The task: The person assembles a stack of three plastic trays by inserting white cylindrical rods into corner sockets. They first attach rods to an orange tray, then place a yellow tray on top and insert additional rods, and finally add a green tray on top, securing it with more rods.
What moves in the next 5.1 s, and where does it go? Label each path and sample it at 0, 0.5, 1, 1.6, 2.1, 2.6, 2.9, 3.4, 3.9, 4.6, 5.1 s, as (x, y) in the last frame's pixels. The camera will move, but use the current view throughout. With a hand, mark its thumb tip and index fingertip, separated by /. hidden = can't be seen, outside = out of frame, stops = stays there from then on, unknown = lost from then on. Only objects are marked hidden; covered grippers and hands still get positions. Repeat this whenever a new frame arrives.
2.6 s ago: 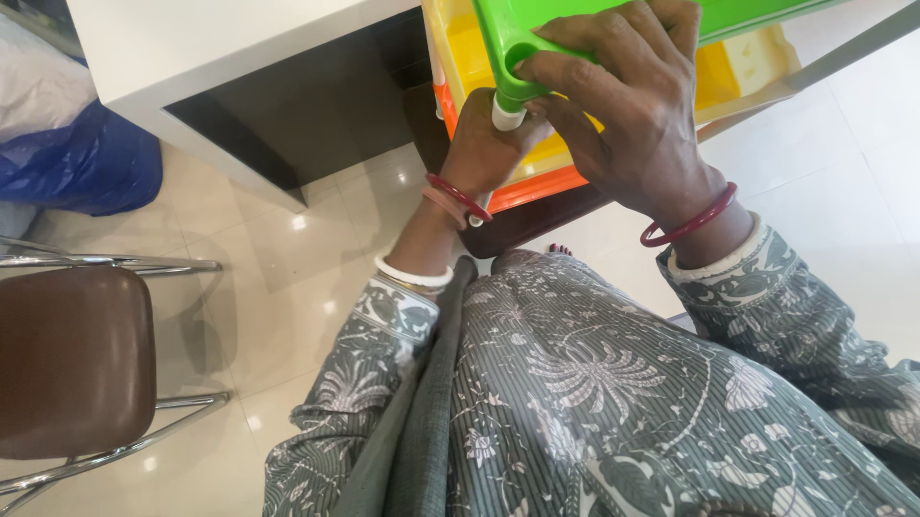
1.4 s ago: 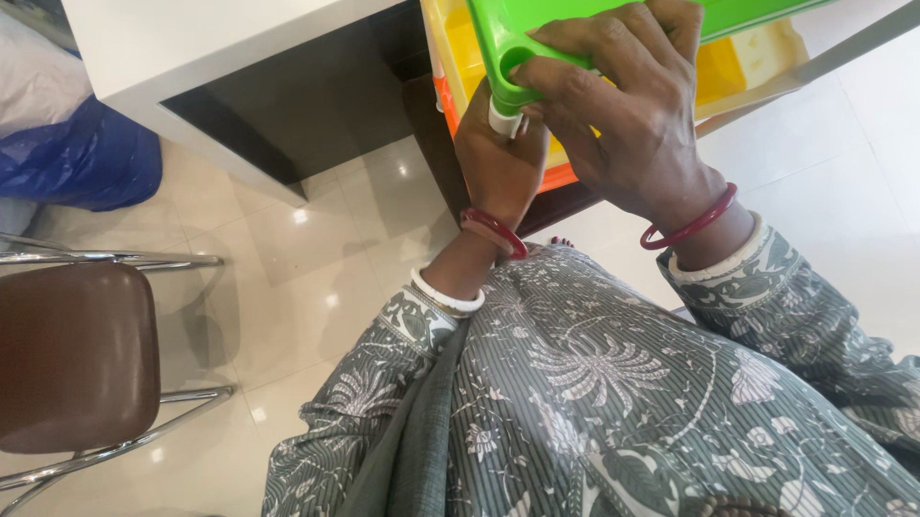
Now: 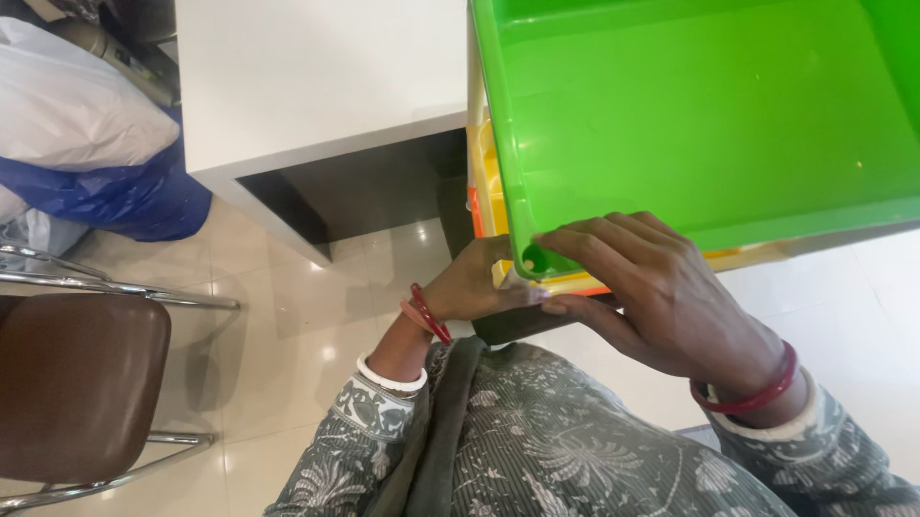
green plastic tray: (697, 115) (693, 203) (698, 194) (736, 150) (743, 152) (737, 159) (733, 161) (731, 169) (723, 168) (721, 175) (727, 176)
white cylindrical rod: (517, 284) (582, 320) stops
white cylindrical rod: (476, 79) (476, 79) (491, 86) (507, 91) (507, 82) (500, 92) (499, 94) (505, 89) (511, 80) (512, 80) (516, 71)
left hand: (538, 298)/(548, 260) (497, 107)/(475, 63) (521, 61)/(527, 41) (513, 57)/(528, 54) (526, 83)/(521, 67) (525, 86)/(518, 68) (526, 85)/(519, 67) (529, 87)/(521, 66) (500, 45)/(520, 102) (505, 50)/(531, 100) (520, 79)/(532, 81)
right hand: (551, 310)/(552, 250) (572, 123)/(575, 51) (513, 68)/(538, 40) (544, 81)/outside (546, 90)/outside (546, 94)/(558, 21) (544, 96)/(552, 36) (543, 98)/(556, 43) (544, 103)/(551, 47) stops

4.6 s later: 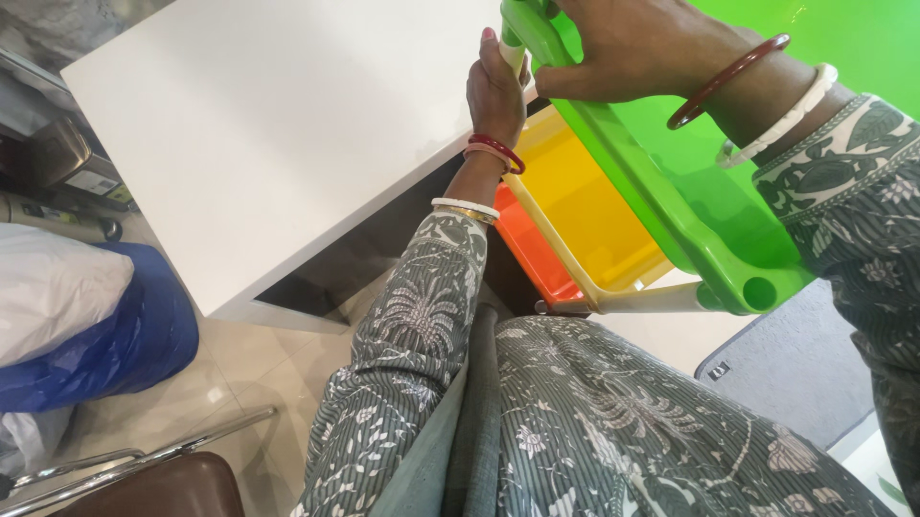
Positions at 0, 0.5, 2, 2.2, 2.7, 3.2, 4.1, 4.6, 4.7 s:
green plastic tray: (755, 108) (762, 108) (763, 107) (759, 109) (761, 111) (761, 101) (748, 21) (771, 4) (778, 2)
white cylindrical rod: (513, 65) (520, 58) (512, 74) (516, 68) (505, 69) (497, 77) hidden hidden hidden
left hand: (486, 31)/(523, 75) (512, 58)/(521, 56) (510, 7)/(519, 55) (487, 11)/(523, 66) (491, 47)/(507, 89) (489, 61)/(507, 82) (563, 53)/(504, 0) (841, 174)/(813, 100) outside/(910, 86)
right hand: (547, 79)/(544, 17) (551, 80)/(540, 14) (553, 81)/(544, 19) (549, 80)/(544, 20) (549, 81)/(549, 15) (533, 87)/outside (828, 112)/(832, 73) outside outside

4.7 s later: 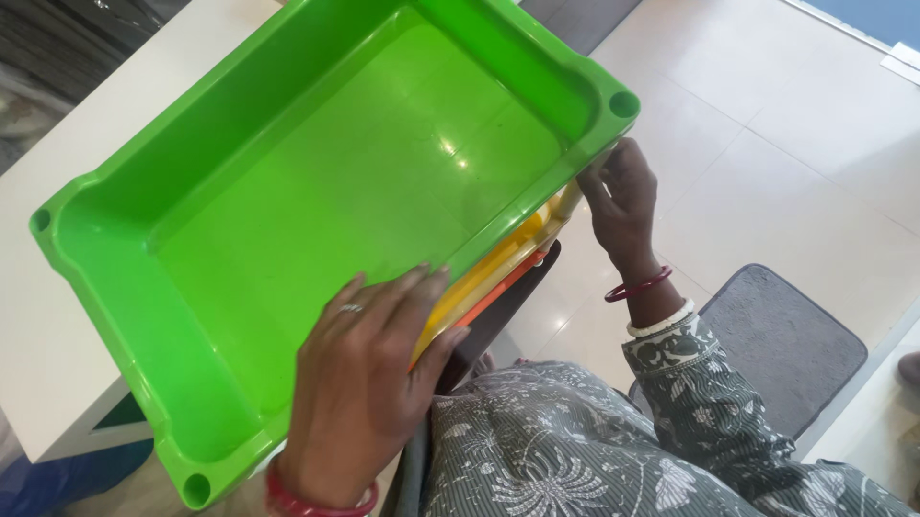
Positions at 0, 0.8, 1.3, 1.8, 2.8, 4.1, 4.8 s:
green plastic tray: (331, 208) (268, 272) (268, 282) (273, 284) (275, 284) (272, 279) (264, 338)
white cylindrical rod: (578, 191) (529, 239) (526, 260) (532, 248) hidden hidden hidden
left hand: (455, 330)/(434, 273) (519, 229)/(496, 196) (518, 224)/(487, 199) (520, 227)/(486, 191) (516, 222)/(477, 185) (516, 216)/(474, 190) (512, 313)/(482, 260)
right hand: (582, 164)/(587, 147) (539, 216)/(507, 215) (541, 229)/(526, 198) (534, 184)/(516, 170) (552, 200)/(510, 198) (526, 199)/(511, 184) (462, 169)/(455, 143)

